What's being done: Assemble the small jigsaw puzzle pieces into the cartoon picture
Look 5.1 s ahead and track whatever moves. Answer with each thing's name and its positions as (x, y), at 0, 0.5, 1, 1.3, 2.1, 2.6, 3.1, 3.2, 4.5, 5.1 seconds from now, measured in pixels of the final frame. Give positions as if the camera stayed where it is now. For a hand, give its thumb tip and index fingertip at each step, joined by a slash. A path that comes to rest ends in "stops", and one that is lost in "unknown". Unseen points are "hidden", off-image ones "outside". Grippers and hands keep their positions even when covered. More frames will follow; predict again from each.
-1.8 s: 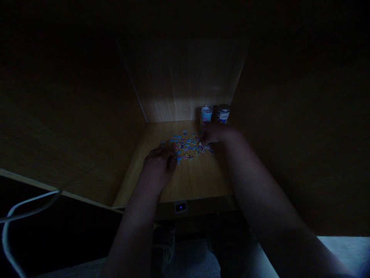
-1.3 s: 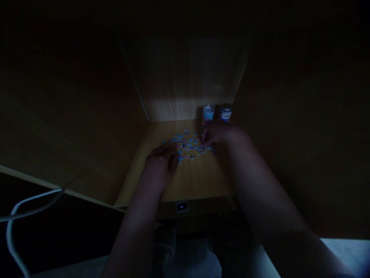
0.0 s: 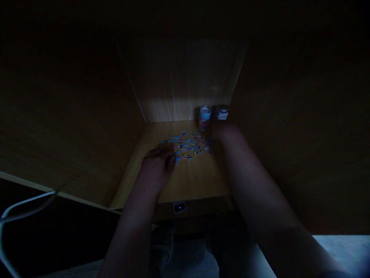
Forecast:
left hand: (173, 158)/(174, 159) (173, 158)/(174, 158) (173, 158)/(173, 158) (172, 158)/(173, 158) (165, 157)/(168, 154) unknown
right hand: (209, 138)/(209, 130) (213, 135)/(215, 127) (211, 133)/(212, 129) (211, 133)/(212, 128) (204, 137)/(203, 136) (203, 135)/(199, 136) (196, 133)/(194, 133) (196, 133)/(194, 133) (191, 166)/(188, 158) (183, 174)/(175, 161)

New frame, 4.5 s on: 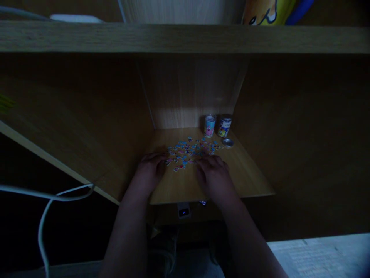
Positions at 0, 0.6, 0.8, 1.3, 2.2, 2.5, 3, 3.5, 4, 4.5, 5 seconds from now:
pink jigsaw piece: (176, 169) (176, 169) (176, 169) (178, 170) (182, 171) (182, 171) (182, 170) (184, 170) stops
pink and blue jigsaw piece: hidden hidden hidden hidden (195, 170) (196, 171) (195, 170) (193, 172) (188, 174) stops
left hand: (163, 162)/(169, 159) (168, 168)/(174, 162) (171, 167)/(175, 160) (170, 169)/(175, 168) (184, 173)/(180, 174) (182, 174)/(183, 169) (175, 166)/(181, 162) (177, 171)/(187, 170) (181, 171)/(187, 171) stops
right hand: (198, 169)/(195, 162) (190, 176)/(183, 164) (193, 174)/(188, 160) (182, 182)/(172, 174) (196, 173)/(195, 171) (196, 172)/(197, 171) (199, 169)/(194, 170) (199, 171)/(193, 173) (192, 176)/(189, 176) (191, 176)/(189, 174) (189, 179)/(191, 174)

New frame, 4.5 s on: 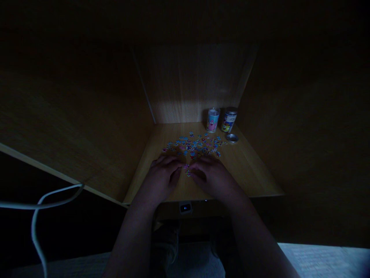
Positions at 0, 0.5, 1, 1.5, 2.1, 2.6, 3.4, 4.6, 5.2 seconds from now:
right hand: (192, 174)/(189, 172) (190, 177)/(191, 172) (188, 174)/(191, 171) (195, 177)/(196, 178) (191, 171)/(194, 174) (190, 171)/(194, 174) (191, 171)/(192, 173) (194, 169)/(193, 170) (192, 168)/(193, 169)

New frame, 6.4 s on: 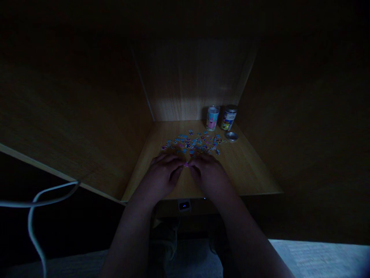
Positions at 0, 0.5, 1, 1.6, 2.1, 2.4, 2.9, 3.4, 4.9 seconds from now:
left hand: (182, 168)/(188, 166) (182, 169)/(188, 167) (183, 169)/(186, 167) (183, 169)/(185, 168) (185, 171)/(189, 169) (185, 172)/(189, 172) (186, 173)/(188, 174) (182, 167)/(184, 169) (183, 171)/(186, 171)
right hand: (191, 166)/(188, 168) (195, 164)/(189, 166) (199, 163)/(192, 164) (200, 163)/(194, 164) (196, 166)/(188, 161) (195, 166)/(190, 160) (195, 167)/(190, 164) (193, 173)/(187, 169) (193, 169)/(193, 172)

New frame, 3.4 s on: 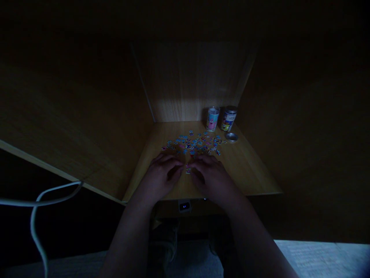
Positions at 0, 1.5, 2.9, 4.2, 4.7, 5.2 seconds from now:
pink and blue jigsaw piece: (188, 171) (193, 171) (191, 170) (192, 170) (195, 168) (195, 168)
left hand: (182, 167)/(185, 169) (184, 172)/(187, 171) (183, 171)/(194, 167) (186, 173)/(193, 173) (187, 174)/(193, 173) (188, 175)/(196, 173)
right hand: (193, 173)/(188, 169) (194, 170)/(194, 173) (193, 173)/(192, 173) (193, 176)/(191, 177) (199, 170)/(198, 171) (198, 170)/(198, 171)

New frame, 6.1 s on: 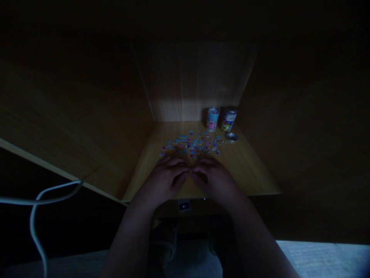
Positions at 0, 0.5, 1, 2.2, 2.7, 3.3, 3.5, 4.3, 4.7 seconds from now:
left hand: (187, 174)/(193, 172) (184, 170)/(190, 170) (183, 168)/(189, 169) (155, 160)/(156, 158) (157, 162)/(163, 155) (152, 165)/(153, 158) (155, 164)/(158, 154) (171, 159)/(166, 151) (167, 159)/(164, 156)
right hand: (193, 174)/(190, 176) (190, 174)/(188, 177) (205, 159)/(201, 161) (216, 158)/(211, 146) (202, 166)/(195, 151) (207, 160)/(206, 147) stops

